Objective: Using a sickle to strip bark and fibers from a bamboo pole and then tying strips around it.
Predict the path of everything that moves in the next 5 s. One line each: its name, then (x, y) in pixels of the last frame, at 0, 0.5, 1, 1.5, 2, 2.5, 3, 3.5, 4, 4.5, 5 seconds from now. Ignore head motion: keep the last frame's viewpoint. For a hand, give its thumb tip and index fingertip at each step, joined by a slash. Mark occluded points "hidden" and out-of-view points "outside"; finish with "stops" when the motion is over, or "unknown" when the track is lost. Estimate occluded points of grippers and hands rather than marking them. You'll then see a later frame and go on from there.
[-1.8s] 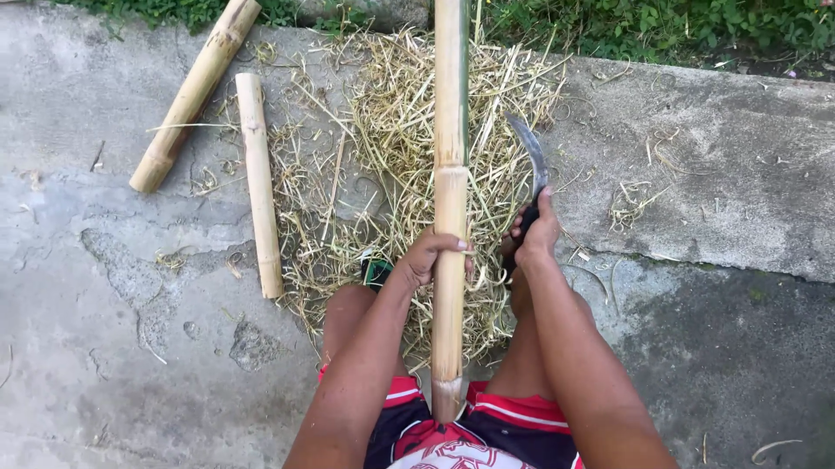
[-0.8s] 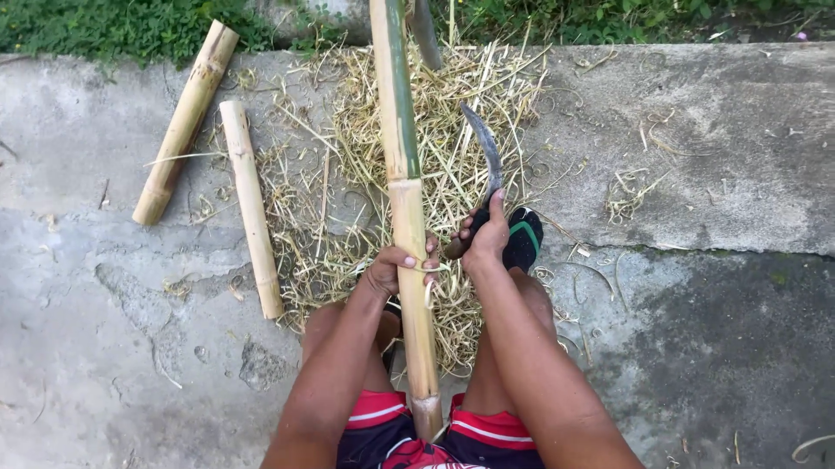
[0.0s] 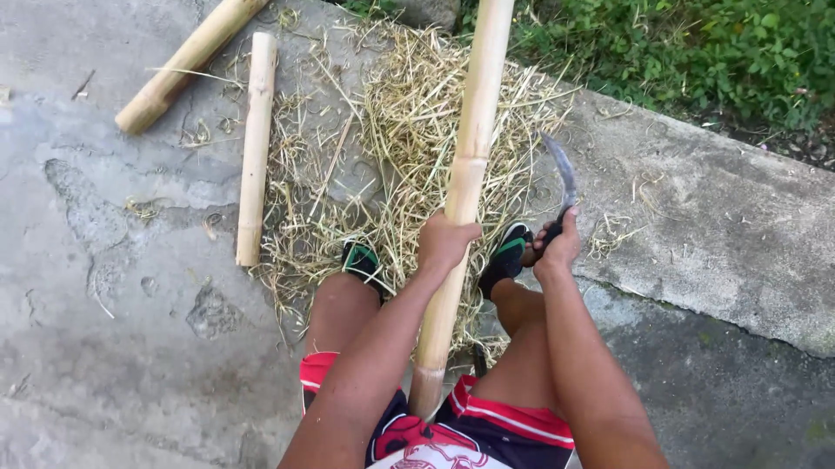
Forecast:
long bamboo pole: (463, 189) (460, 199) (465, 185) (472, 122) stops
curved sickle with black handle: (569, 199) (561, 204) (562, 171) (512, 56) outside outside outside (499, 6) (495, 27) (495, 35) (490, 43)
left hand: (476, 233)/(460, 225) (475, 244)/(450, 232) (474, 222)/(419, 195) (489, 5)/(463, 11) outside outside outside outside/(449, 20) (450, 7)/(445, 39) (448, 15)/(444, 45) (445, 22)/(442, 55)
right hand: (580, 208)/(551, 226) (573, 210)/(547, 229) (568, 180)/(550, 194) (514, 55)/(516, 87) outside outside outside/(525, 10) (509, 0)/(518, 33) (504, 22)/(516, 52) (501, 29)/(512, 61) (497, 39)/(510, 70)

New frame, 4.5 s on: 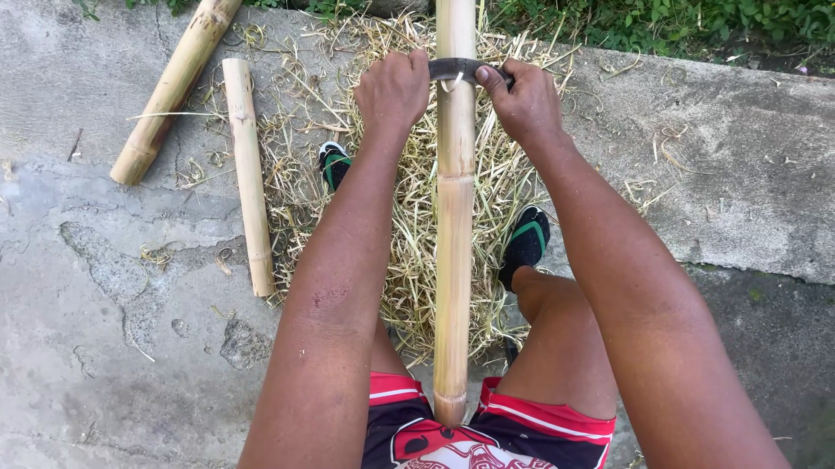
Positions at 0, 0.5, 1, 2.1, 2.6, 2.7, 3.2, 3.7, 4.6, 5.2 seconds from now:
curved sickle with black handle: (471, 70) (467, 79) (465, 95) (461, 118) (459, 137) (459, 140) (453, 158) (448, 260) outside outside
left hand: (412, 53)/(414, 87) (411, 60)/(413, 97) (408, 77)/(411, 114) (407, 99)/(407, 136) (406, 118)/(406, 152) (407, 120)/(407, 156) (402, 137)/(403, 172) (400, 250)/(398, 278) outside outside
right hand: (478, 68)/(496, 98) (474, 79)/(495, 108) (472, 96)/(492, 123) (468, 119)/(493, 142) (465, 137)/(489, 161) (465, 140)/(487, 165) (461, 161)/(483, 180) (454, 264)/(478, 273) outside/(474, 18) outside/(466, 3)

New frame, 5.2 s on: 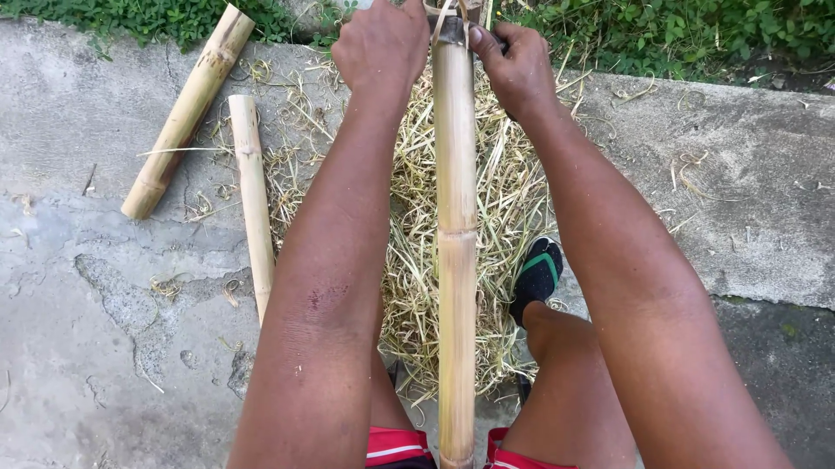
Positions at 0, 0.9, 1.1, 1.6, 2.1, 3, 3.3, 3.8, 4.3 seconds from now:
curved sickle with black handle: (462, 31) (467, 51) (468, 65) (465, 105) (463, 135) (460, 157) (460, 158) (461, 169) (458, 180)
left hand: outside/(397, 45) (407, 24)/(406, 74) (406, 41)/(404, 87) (406, 80)/(405, 124) (408, 113)/(402, 157) (418, 136)/(403, 176) (419, 135)/(403, 180) (420, 145)/(403, 192) (411, 161)/(401, 198)
right hand: (472, 29)/(485, 60) (475, 51)/(491, 82) (476, 60)/(489, 89) (474, 102)/(491, 127) (469, 134)/(491, 156) (470, 158)/(489, 176) (469, 159)/(490, 178) (470, 169)/(484, 184) (467, 183)/(482, 195)

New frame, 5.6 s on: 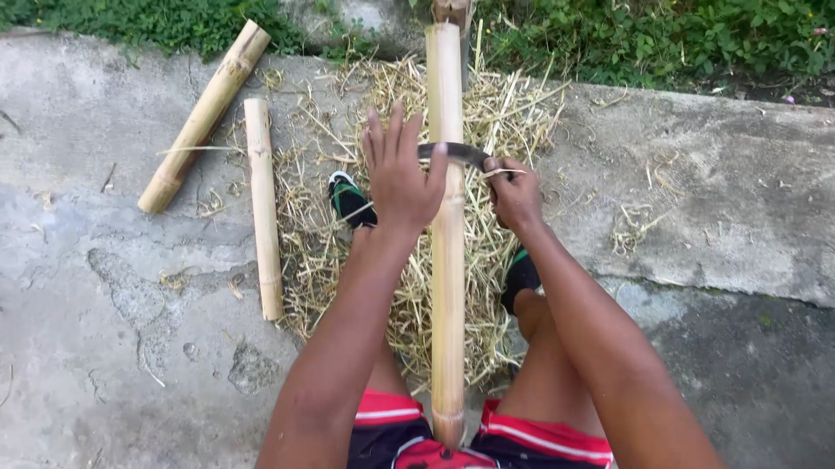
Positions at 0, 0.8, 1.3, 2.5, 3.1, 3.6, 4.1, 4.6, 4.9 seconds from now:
curved sickle with black handle: (472, 155) (457, 29) (456, 39) (454, 69) (457, 92) (457, 112) (456, 144) (455, 233) (455, 273)
left hand: (437, 147)/(410, 113) outside/(399, 32) (410, 7)/(399, 48) (411, 45)/(404, 82) (416, 70)/(409, 107) (418, 87)/(405, 120) (417, 123)/(406, 159) (423, 215)/(415, 251) (417, 265)/(404, 259)
right hand: (491, 160)/(491, 183) (467, 28)/(473, 58) (466, 38)/(473, 70) (466, 70)/(475, 99) (468, 95)/(477, 120) (465, 112)/(477, 138) (466, 146)/(472, 166) (466, 231)/(470, 249) (461, 273)/(475, 278)

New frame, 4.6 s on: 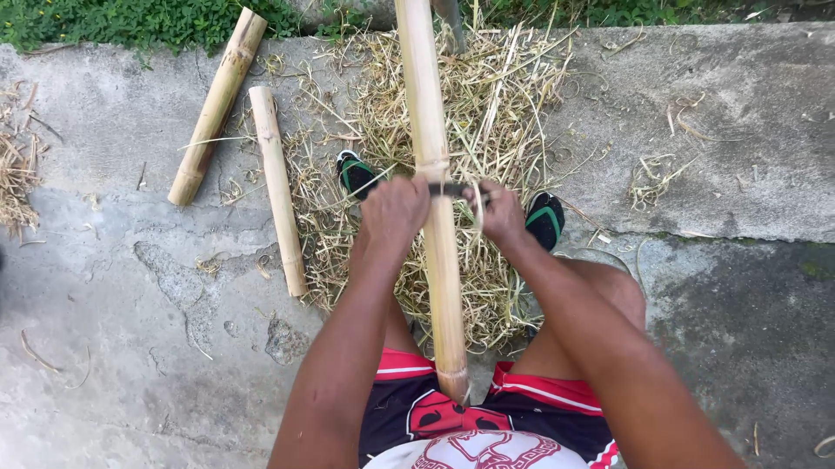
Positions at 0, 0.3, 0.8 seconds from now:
curved sickle with black handle: (454, 189) (454, 230) (537, 122)
left hand: (418, 172)/(413, 210) (410, 223)/(401, 218) (434, 139)/(418, 153)
right hand: (465, 186)/(473, 204) (462, 229)/(479, 234) (549, 141)/(520, 165)

